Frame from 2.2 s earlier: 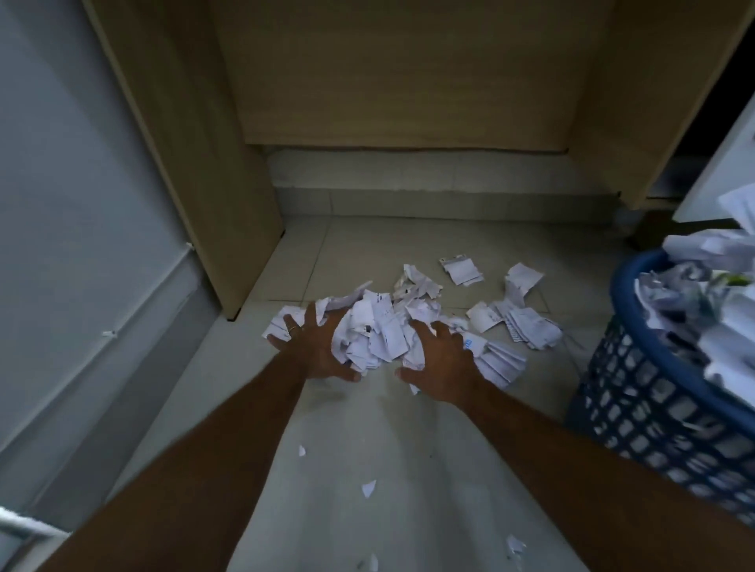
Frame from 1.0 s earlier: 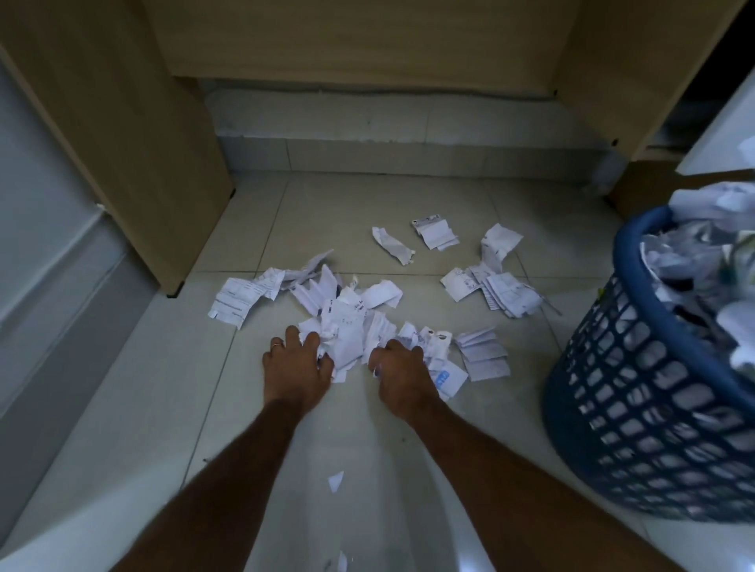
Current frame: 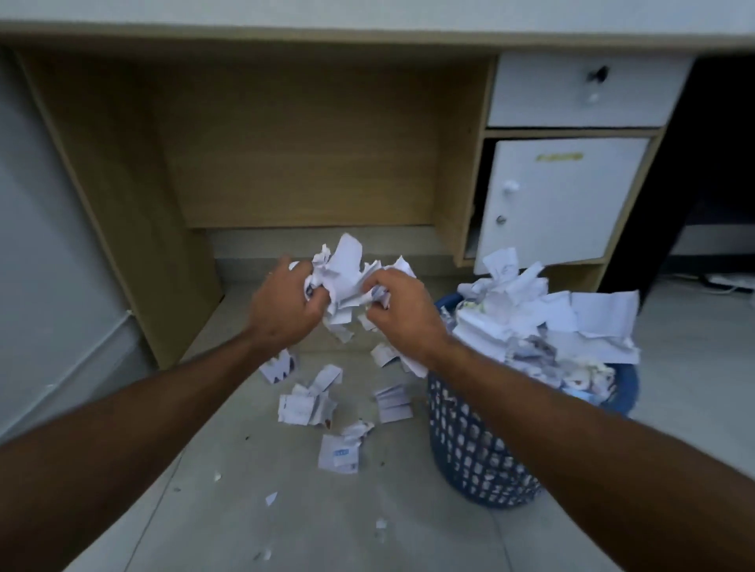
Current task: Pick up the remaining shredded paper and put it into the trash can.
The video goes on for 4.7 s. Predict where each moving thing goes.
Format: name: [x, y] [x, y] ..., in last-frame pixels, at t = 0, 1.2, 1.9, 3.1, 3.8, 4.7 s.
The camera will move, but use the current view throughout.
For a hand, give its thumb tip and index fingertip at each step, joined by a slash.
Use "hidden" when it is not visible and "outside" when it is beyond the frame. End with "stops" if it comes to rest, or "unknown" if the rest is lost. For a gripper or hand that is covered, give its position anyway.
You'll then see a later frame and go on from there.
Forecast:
bunch of torn white paper: [348, 281] [499, 298] [497, 307] stops
bunch of torn white paper: [313, 407] [313, 407] [313, 407] [313, 407] [313, 403] [308, 379]
left hand: [321, 288]/[314, 291] [500, 303]/[474, 264] [478, 271]/[467, 255] [323, 331]/[318, 314] [305, 413]/[290, 366] [307, 374]/[295, 351]
right hand: [376, 308]/[365, 296] [535, 300]/[541, 276] [553, 262]/[541, 255] [333, 342]/[332, 326] [322, 444]/[356, 397] [331, 427]/[355, 400]

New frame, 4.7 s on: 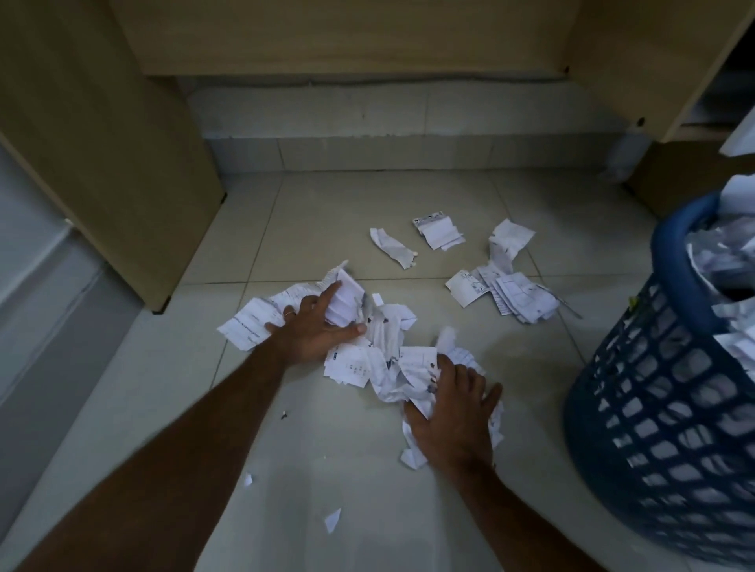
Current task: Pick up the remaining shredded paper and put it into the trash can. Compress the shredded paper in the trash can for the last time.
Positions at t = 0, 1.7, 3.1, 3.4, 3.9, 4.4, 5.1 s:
bunch of torn white paper: [380, 348] [521, 348] outside outside outside outside outside
left hand: [365, 326]/[340, 284] [422, 391]/[419, 268] outside outside outside outside outside/[751, 293]
right hand: [406, 403]/[439, 363] [504, 370]/[536, 347] outside outside outside outside outside

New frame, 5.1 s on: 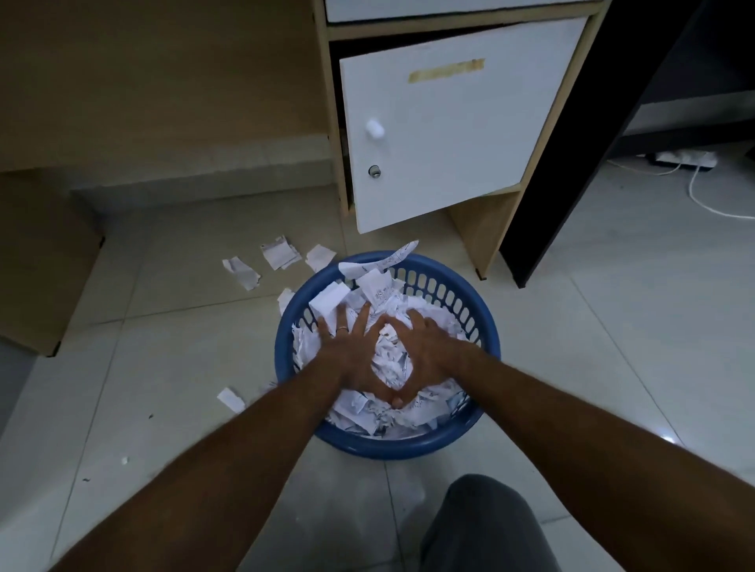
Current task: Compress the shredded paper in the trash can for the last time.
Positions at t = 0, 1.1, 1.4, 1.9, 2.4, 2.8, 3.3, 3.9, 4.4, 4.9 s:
blue plastic trash basket: [387, 356] [387, 356] [387, 356] [387, 356] [387, 356] [387, 356] [371, 348] [165, 374] outside outside
bunch of torn white paper: [387, 351] [395, 342] [388, 348] [379, 347] [404, 345] [411, 343] [404, 347] [131, 413] outside outside
left hand: [393, 402]/[382, 311] [406, 396]/[377, 307] [396, 397]/[378, 311] [394, 403]/[358, 295] [419, 391]/[391, 309] [423, 388]/[390, 305] [413, 395]/[379, 303] [145, 487]/[109, 338] outside outside
right hand: [388, 407]/[388, 314] [378, 339]/[378, 280] [383, 381]/[380, 304] [382, 383]/[381, 306] [398, 316]/[402, 298] [451, 310]/[469, 264] [466, 330]/[460, 313] [246, 374]/[254, 346] [48, 426]/[74, 406] [13, 429]/[53, 422]

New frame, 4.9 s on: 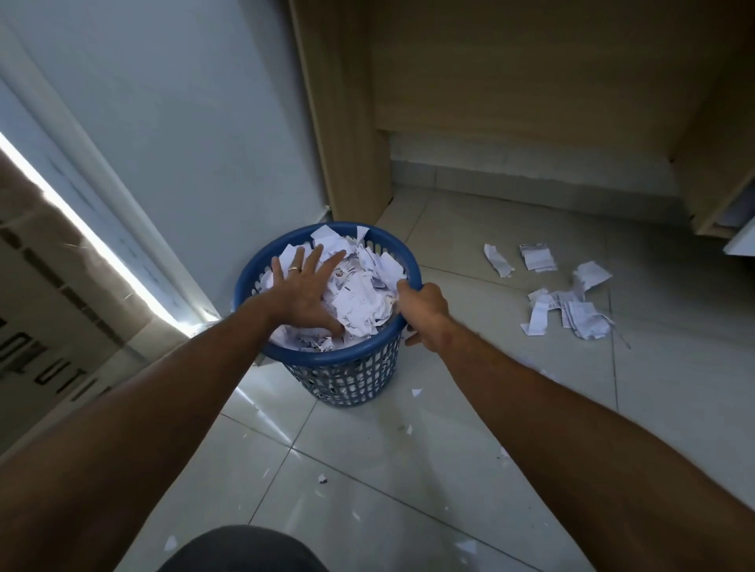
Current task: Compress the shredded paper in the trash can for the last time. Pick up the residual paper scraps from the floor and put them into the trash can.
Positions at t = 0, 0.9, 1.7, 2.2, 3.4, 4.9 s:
bunch of torn white paper: [352, 295] [325, 289] stops
handful of white paper pieces: [572, 309] [572, 309] [567, 307] [553, 318] [477, 278] [499, 368]
folded square of printed paper: [537, 257] [537, 257] [537, 257] [537, 257] [536, 255] [518, 355]
left hand: [349, 330]/[343, 250] [525, 287]/[530, 248] [550, 324]/[547, 282] [543, 303]/[540, 305] [468, 262]/[465, 269] [487, 365]/[480, 359]
right hand: [402, 284]/[408, 295] [562, 279]/[569, 267] [564, 321]/[562, 276] [564, 317]/[559, 309] [492, 265]/[511, 248] [517, 412]/[502, 377]

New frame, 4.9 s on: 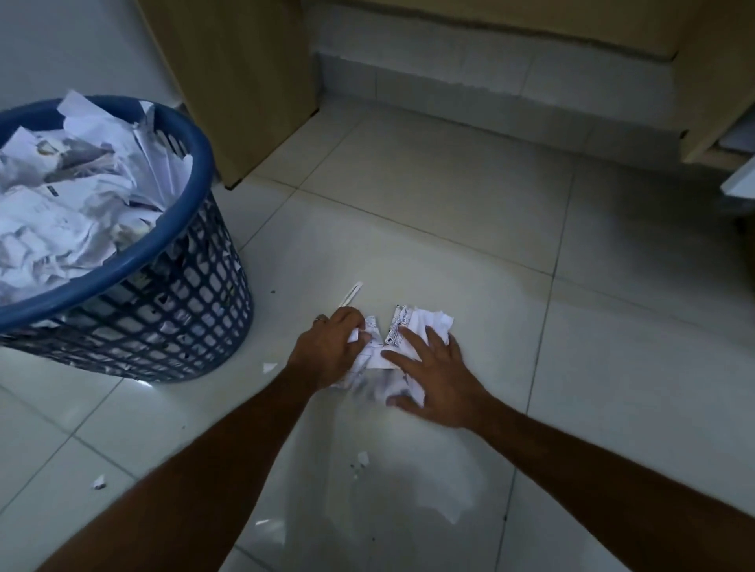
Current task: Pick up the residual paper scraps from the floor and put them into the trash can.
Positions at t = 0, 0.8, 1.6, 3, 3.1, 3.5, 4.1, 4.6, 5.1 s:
handful of white paper pieces: [383, 344] [388, 321] outside [56, 191] [66, 194] [45, 203] [72, 202] [86, 213] [45, 184]
left hand: [367, 340]/[361, 330] [369, 330]/[361, 328] outside [52, 185]/[59, 182] [65, 197]/[83, 210] [21, 195]/[51, 239] [93, 234]/[75, 189] [106, 244]/[87, 208] [12, 165]/outside
right hand: [393, 406]/[387, 356] [425, 313]/[412, 300] outside [59, 182]/[74, 155] [94, 200]/[101, 183] [7, 252]/[74, 185] [67, 258]/[88, 190] [94, 276]/[109, 208] [16, 193]/[65, 117]

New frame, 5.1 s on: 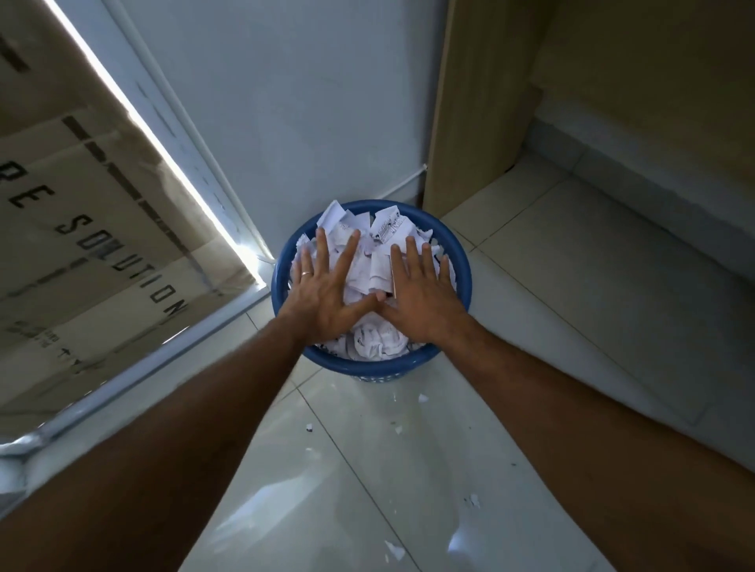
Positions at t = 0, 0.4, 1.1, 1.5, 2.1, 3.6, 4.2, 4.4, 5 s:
small white paper scrap: [395, 550] [395, 550] [395, 550] [399, 559] hidden hidden [387, 484] [394, 488] [394, 488]
small triangular paper scrap: [422, 399] [422, 399] [422, 399] [422, 399] [422, 399] [422, 407] [389, 445] stops
left hand: [383, 291]/[356, 234] [395, 361]/[376, 305] [420, 525]/[430, 498] outside/[416, 546] [413, 559]/[425, 562] [333, 444]/[335, 434] [375, 482]/[385, 464] [380, 473]/[374, 437] outside/[386, 488]
right hand: [370, 296]/[398, 243] [401, 335]/[430, 293] [478, 524]/[494, 487] outside/[511, 556] outside [437, 413]/[431, 411] [432, 473]/[423, 466] [465, 526]/[481, 505] [417, 514]/[463, 488]

